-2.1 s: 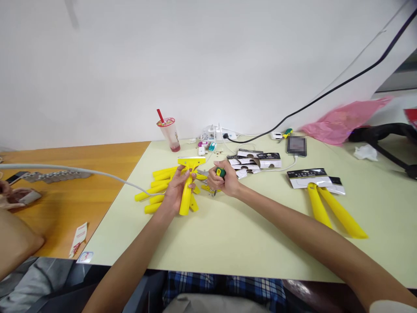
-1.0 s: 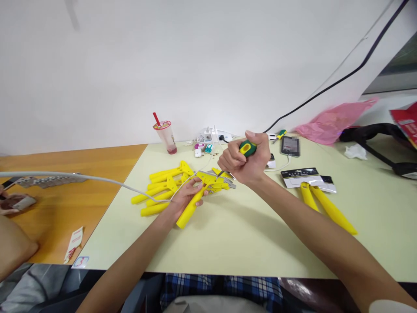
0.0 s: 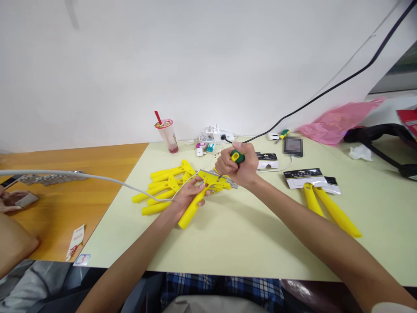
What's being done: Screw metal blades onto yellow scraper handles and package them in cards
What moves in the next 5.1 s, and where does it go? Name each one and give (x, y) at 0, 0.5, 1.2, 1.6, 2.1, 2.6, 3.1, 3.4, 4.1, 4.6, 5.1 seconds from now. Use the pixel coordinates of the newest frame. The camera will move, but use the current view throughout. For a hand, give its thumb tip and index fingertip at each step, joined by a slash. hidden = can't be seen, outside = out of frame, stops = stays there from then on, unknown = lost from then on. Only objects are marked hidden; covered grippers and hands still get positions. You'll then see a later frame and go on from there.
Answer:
yellow scraper handle: (198, 198) (199, 197) (199, 196) (199, 195) (202, 199) (201, 200) (200, 201) (200, 201) (200, 200) (198, 199) (192, 191)
green and yellow screwdriver: (236, 158) (236, 159) (241, 154) (241, 155) (237, 156) (227, 165) (224, 169) (225, 169) (224, 169) (231, 162) (233, 211)
left hand: (207, 186)/(202, 181) (207, 184)/(202, 181) (206, 184)/(201, 179) (205, 183)/(201, 178) (209, 189)/(209, 184) (211, 191)/(207, 187) (210, 192)/(209, 185) (210, 191)/(209, 185) (210, 191)/(207, 184) (207, 188)/(205, 183) (199, 179)/(195, 173)
right hand: (238, 133)/(238, 165) (239, 134)/(239, 165) (241, 126)/(244, 158) (236, 125)/(244, 160) (233, 130)/(241, 158) (220, 146)/(231, 167) (214, 155)/(229, 175) (214, 156)/(229, 175) (214, 156)/(228, 176) (221, 146)/(235, 169) (216, 222)/(231, 218)

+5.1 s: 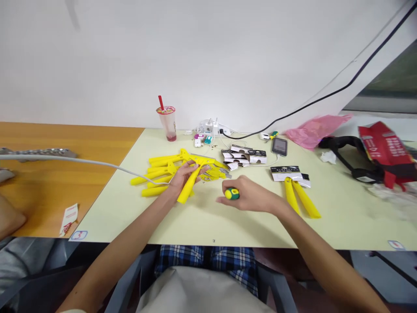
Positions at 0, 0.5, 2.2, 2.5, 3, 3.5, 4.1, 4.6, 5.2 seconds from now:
green and yellow screwdriver: (231, 194) (223, 235) hidden (213, 183) (217, 184) (212, 183) (215, 187) (221, 188) (226, 191)
right hand: (217, 202)/(228, 200) (215, 246)/(215, 239) unknown

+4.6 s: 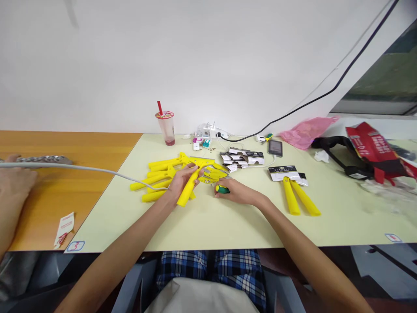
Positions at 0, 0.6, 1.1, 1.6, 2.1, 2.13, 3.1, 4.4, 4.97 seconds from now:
yellow scraper handle: (192, 180) (190, 179) (191, 181) (192, 183) (193, 183) (193, 183) (196, 187) stops
green and yellow screwdriver: (222, 190) (227, 192) (226, 193) (227, 189) (227, 189) (227, 189) (230, 181) (235, 183) (234, 184)
left hand: (198, 166)/(196, 163) (195, 169)/(192, 165) (198, 170)/(196, 167) (199, 173)/(195, 168) (199, 174)/(196, 169) (199, 174)/(196, 169) (205, 176)/(201, 173) stops
right hand: (215, 195)/(216, 194) (221, 195)/(222, 197) (224, 195)/(224, 196) (220, 192)/(224, 193) (223, 192)/(223, 192) (223, 191)/(223, 192) (226, 183)/(223, 182) (222, 176)/(221, 177) (220, 179)/(222, 179)

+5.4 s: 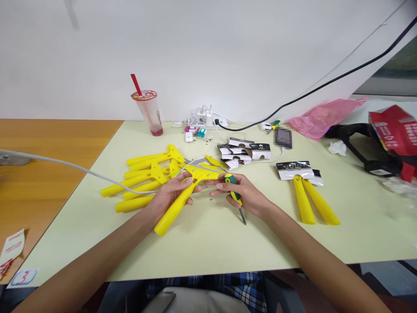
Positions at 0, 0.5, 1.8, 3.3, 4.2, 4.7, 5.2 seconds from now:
green and yellow screwdriver: (234, 190) (236, 188) (218, 195) (235, 194) (238, 190) (239, 187) (239, 186)
left hand: (195, 181)/(190, 175) (194, 181)/(189, 175) (195, 181)/(191, 175) (199, 187)/(205, 178) (201, 184)/(202, 176) (202, 186)/(203, 179) (201, 185)/(200, 176)
right hand: (216, 186)/(217, 183) (217, 184)/(218, 182) (212, 199)/(210, 200) (217, 188)/(212, 184) (221, 186)/(221, 181) (219, 184)/(222, 175) (218, 177)/(226, 177)

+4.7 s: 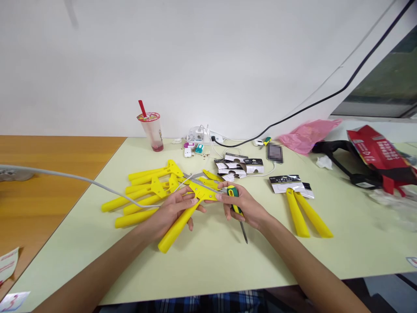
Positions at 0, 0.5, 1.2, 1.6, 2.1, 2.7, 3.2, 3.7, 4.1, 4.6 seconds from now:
green and yellow screwdriver: (235, 201) (235, 200) (234, 155) (215, 154) (220, 155) (197, 158) (204, 162) (207, 160) (209, 162) (212, 163)
left hand: (201, 200)/(201, 193) (200, 199)/(199, 190) (198, 199)/(192, 190) (196, 197)/(192, 188) (199, 197)/(193, 189) (195, 195)/(193, 188) (194, 195)/(190, 188) stops
right hand: (216, 198)/(219, 189) (216, 191)/(223, 191) (220, 134)/(232, 158) (194, 141)/(215, 159) (200, 142)/(220, 160) (191, 169)/(187, 156) (196, 172)/(190, 160) (201, 169)/(190, 157) (201, 171)/(195, 162) (204, 173)/(196, 165)

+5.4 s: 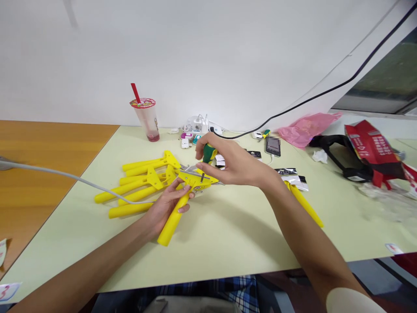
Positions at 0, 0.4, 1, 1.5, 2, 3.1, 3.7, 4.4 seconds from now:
green and yellow screwdriver: (209, 153) (211, 156) (210, 157) (208, 158) (214, 161) (210, 156) (215, 155) (208, 155)
right hand: (200, 167)/(198, 157) (200, 168)/(198, 159) (206, 169)/(196, 160) (201, 172)/(197, 162) (197, 179)/(206, 165) (199, 176)/(203, 160) (197, 177)/(205, 151) (203, 168)/(197, 157)

